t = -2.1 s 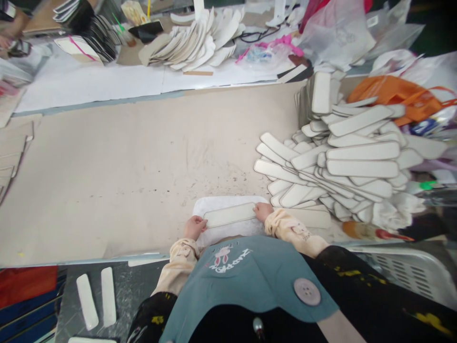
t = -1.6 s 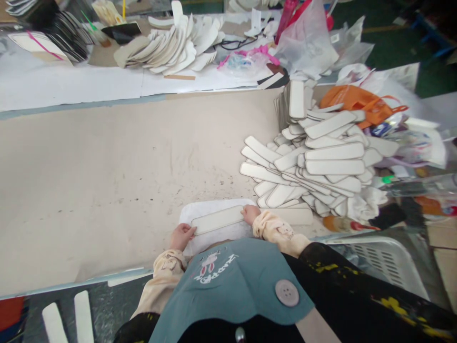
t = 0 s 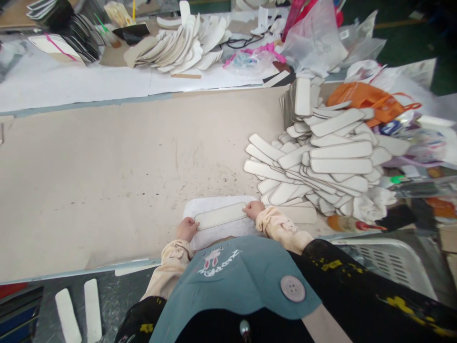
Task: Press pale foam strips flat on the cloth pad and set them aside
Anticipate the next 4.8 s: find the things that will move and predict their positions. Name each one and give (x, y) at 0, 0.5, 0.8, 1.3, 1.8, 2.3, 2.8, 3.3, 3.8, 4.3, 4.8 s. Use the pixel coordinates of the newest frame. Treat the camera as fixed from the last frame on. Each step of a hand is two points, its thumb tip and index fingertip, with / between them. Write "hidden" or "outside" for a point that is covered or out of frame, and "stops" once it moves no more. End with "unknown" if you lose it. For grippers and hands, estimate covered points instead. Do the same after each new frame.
pale foam strip with beige backing: (221, 215) (219, 216) (220, 215) (219, 218) (219, 218) (219, 218) (213, 220) (213, 218) (229, 216) (255, 221) (261, 219)
left hand: (197, 223)/(194, 225) (197, 224)/(194, 225) (197, 223)/(194, 225) (193, 226)/(191, 222) (229, 227)/(222, 211) (215, 238)/(204, 222) (194, 229)/(201, 229) (196, 210)/(208, 204) (214, 204)/(220, 198) (260, 211)/(261, 198) (271, 214)/(269, 198)
right hand: (244, 210)/(247, 214) (239, 208)/(241, 204) (215, 231)/(210, 215) (232, 225)/(232, 207) (232, 225)/(232, 207) (234, 221)/(233, 205) (227, 217)/(227, 217) (235, 227)/(234, 231) (255, 229)/(255, 233) (259, 201)/(253, 186) (263, 199)/(265, 200)

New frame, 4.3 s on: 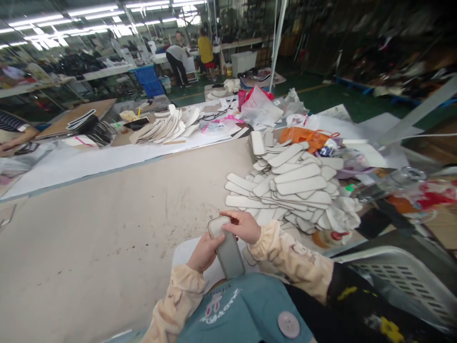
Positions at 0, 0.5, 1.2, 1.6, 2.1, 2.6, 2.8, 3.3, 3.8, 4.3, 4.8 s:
pale foam strip with beige backing: (227, 248) (233, 245) (224, 236) (224, 232) (217, 223) (228, 220) (230, 227) (221, 229) (210, 242) (210, 233) (215, 232)
left hand: (225, 236)/(229, 225) (236, 238)/(237, 224) (205, 218)/(216, 214) (200, 234)/(201, 231) (205, 249)/(202, 240) (210, 253)/(217, 251) (213, 264)/(215, 260) (200, 262)/(202, 256) (191, 254)/(192, 255) (198, 250)/(202, 250) (205, 248)/(206, 251)
right hand: (223, 227)/(220, 216) (229, 226)/(234, 227) (240, 245)/(241, 250) (246, 227)/(243, 218) (246, 199)/(241, 196) (256, 186)/(248, 181) (256, 191)/(249, 184) (246, 195)/(243, 186) (232, 228)/(234, 221) (203, 250)/(206, 250) (210, 248)/(213, 249)

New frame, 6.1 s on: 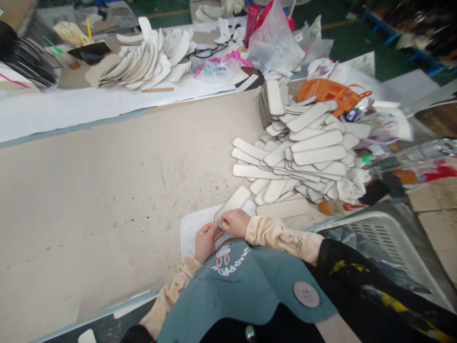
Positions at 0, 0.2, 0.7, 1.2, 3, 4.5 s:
pale foam strip with beige backing: (232, 205) (233, 205) (221, 217) (218, 214) (222, 221) (218, 208)
left hand: (219, 223)/(218, 224) (219, 223)/(219, 224) (207, 220)/(207, 220) (207, 204)/(218, 199) (208, 196)/(227, 197) (199, 220)/(202, 220)
right hand: (223, 222)/(225, 225) (222, 222)/(225, 225) (228, 216)/(223, 197) (215, 199)/(217, 200) (223, 172)/(226, 173) (235, 191)/(235, 193)

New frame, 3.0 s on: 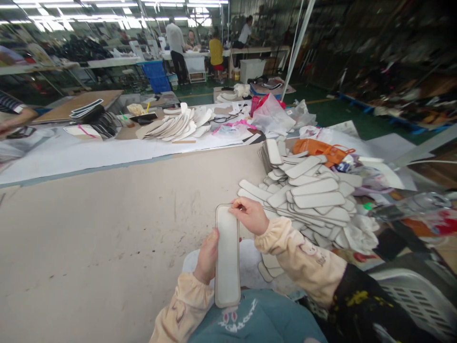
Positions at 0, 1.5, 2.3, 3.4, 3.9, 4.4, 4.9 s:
pale foam strip with beige backing: (227, 255) (224, 246) (209, 254) (218, 254) (222, 258) (223, 253) (230, 250)
left hand: (217, 230)/(233, 233) (204, 258)/(207, 258) (205, 243)/(209, 233) (209, 229)/(222, 228) (212, 218)/(219, 218) unknown
right hand: (231, 210)/(233, 211) (240, 229)/(241, 232) (220, 225)/(216, 217) (222, 213)/(219, 210) (222, 224)/(221, 228) (230, 229)/(228, 232) (230, 207)/(231, 206)

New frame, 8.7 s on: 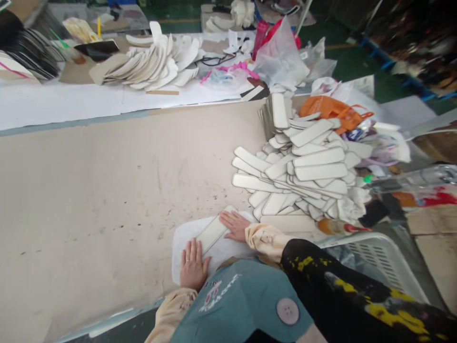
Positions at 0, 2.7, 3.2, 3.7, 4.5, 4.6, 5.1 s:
thin pale foam strip: (116, 324) (116, 324) (116, 324) (116, 324) (118, 322) (117, 322) outside
beige oblong backing piece: hidden hidden hidden (216, 249) (226, 240) (227, 239) (216, 247)
left hand: (208, 258)/(201, 243) (173, 291)/(175, 290) outside outside (148, 315)/(150, 310) (144, 320)/(147, 316) outside

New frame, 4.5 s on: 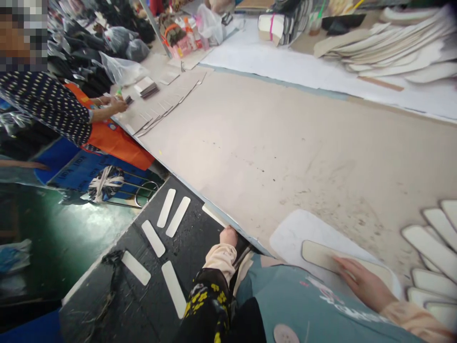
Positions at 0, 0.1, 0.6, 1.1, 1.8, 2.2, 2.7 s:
thin pale foam strip: (217, 216) (218, 216) (230, 238) (323, 257) (333, 256) (327, 254) (328, 256)
beige oblong backing piece: (344, 266) (346, 266) (340, 262) (353, 271) (348, 265) stops
left hand: (235, 233)/(235, 232) (233, 233)/(232, 233) (231, 256)/(229, 257) (347, 270)/(340, 268) (322, 253)/(311, 250) (311, 248)/(304, 249) (309, 251)/(305, 252)
right hand: (341, 273)/(333, 260) (343, 274)/(335, 261) (336, 254)/(328, 245) (391, 258)/(367, 253) (389, 285)/(385, 290) (390, 283)/(387, 288) (386, 283)/(381, 285)

